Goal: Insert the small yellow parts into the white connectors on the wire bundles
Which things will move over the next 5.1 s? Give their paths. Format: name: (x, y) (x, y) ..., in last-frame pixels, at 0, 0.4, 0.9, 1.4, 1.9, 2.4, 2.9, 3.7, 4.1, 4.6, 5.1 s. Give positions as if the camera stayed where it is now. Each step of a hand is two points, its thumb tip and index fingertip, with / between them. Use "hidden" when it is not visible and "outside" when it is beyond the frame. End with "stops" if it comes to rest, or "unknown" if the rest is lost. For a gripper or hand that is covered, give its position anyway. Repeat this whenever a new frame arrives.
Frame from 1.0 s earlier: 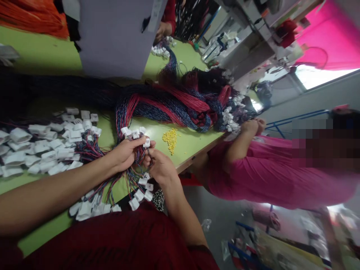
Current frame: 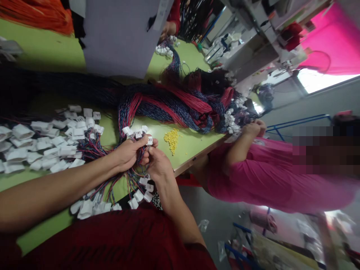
left hand: (150, 136)/(155, 142) (152, 138)/(151, 139) (157, 152)/(158, 151) (159, 155)/(161, 152) (161, 169)/(164, 167) (161, 173)/(157, 179) (161, 164)/(160, 168) (159, 161)/(156, 160) (159, 166)/(161, 161) (159, 165)/(161, 161) (158, 163)/(160, 158)
right hand: (147, 148)/(148, 151) (148, 149)/(149, 153) (164, 158)/(159, 157) (168, 161)/(163, 158) (179, 163)/(179, 152) (167, 166)/(168, 158) (163, 178)/(166, 166) (187, 154)/(185, 155) (172, 161)/(174, 164) (165, 161)/(167, 167) (166, 158)/(166, 161)

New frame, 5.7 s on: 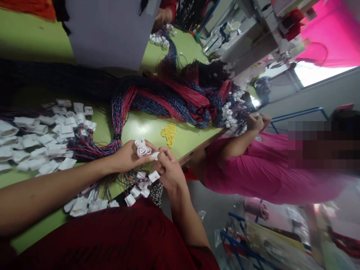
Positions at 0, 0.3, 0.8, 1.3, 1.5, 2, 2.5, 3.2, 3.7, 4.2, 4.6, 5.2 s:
left hand: (154, 158)/(156, 153) (155, 157)/(157, 154) (154, 156)/(156, 152) (156, 168)/(158, 160) (154, 152)/(155, 145) (155, 153)/(155, 148) (155, 156)/(156, 149) (155, 158)/(155, 152) (155, 158)/(156, 152) (157, 161)/(159, 158) (153, 153)/(153, 142) (158, 154)/(155, 157)
right hand: (160, 152)/(161, 155) (162, 151)/(161, 156) (160, 153)/(160, 153) (164, 155)/(162, 152) (156, 168)/(152, 164) (174, 154)/(173, 154) (171, 153)/(169, 153) (160, 155)/(156, 156) (159, 159)/(153, 154) (164, 156)/(161, 149) (142, 184)/(136, 182) (175, 150)/(172, 147)

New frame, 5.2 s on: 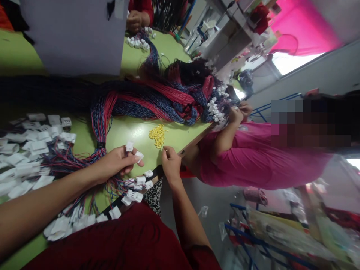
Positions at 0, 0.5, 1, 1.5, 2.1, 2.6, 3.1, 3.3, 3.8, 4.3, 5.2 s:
left hand: (142, 157)/(141, 161) (144, 161)/(141, 159) (144, 166)/(145, 164) (143, 166)/(145, 163) (141, 163)/(145, 161) (143, 165)/(147, 163) (135, 144)/(143, 152) (140, 153)/(139, 148) (141, 152)/(139, 158) (138, 149)/(133, 160) (140, 153)/(138, 166)
right hand: (164, 151)/(162, 148) (158, 154)/(157, 156) (147, 162)/(149, 167) (146, 161)/(149, 164) (146, 163)/(149, 161) (152, 159)/(151, 156) (163, 157)/(158, 156) (163, 151)/(160, 151) (157, 156)/(153, 154) (162, 156)/(158, 152) (147, 156)/(151, 158)

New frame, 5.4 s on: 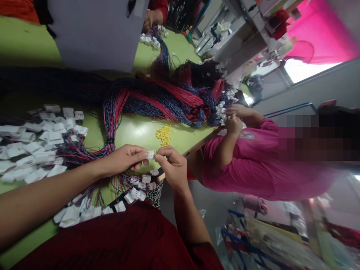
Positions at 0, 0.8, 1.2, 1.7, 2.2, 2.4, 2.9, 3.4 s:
left hand: (150, 154)/(147, 165) (150, 152)/(147, 162) (150, 153)/(146, 163) (152, 161)/(151, 166) (149, 181)/(149, 182) (151, 178)/(151, 178) (151, 181)/(148, 181) (145, 195)/(147, 192)
right hand: (156, 155)/(158, 158) (159, 160)/(154, 154) (158, 161)/(151, 154) (175, 153)/(170, 147) (167, 126)/(165, 121) (158, 132)/(158, 125) (159, 136)/(156, 137) (167, 136)/(165, 131)

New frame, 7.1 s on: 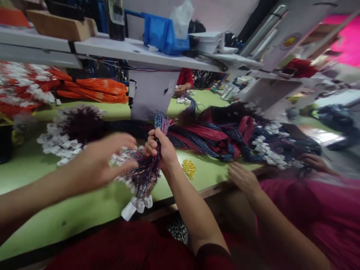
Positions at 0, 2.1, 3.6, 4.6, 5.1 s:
left hand: (135, 150)/(134, 133) (148, 153)/(151, 146) (169, 168)/(169, 161) (207, 158)/(208, 156) (224, 108)/(223, 106)
right hand: (154, 127)/(151, 134) (153, 187)/(149, 189) (204, 201)/(199, 191) (228, 193)/(222, 184) (237, 173)/(235, 169)

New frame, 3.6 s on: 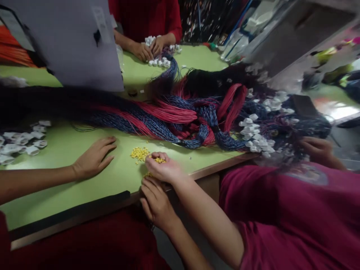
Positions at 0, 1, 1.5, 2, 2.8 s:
left hand: (113, 157)/(116, 147) (155, 145)/(159, 143) (206, 68)/(207, 64) (215, 92)/(211, 90) unknown
right hand: (145, 198)/(140, 187) (177, 189)/(172, 178) (208, 159)/(207, 154) (207, 163)/(206, 157) (276, 151)/(266, 145)

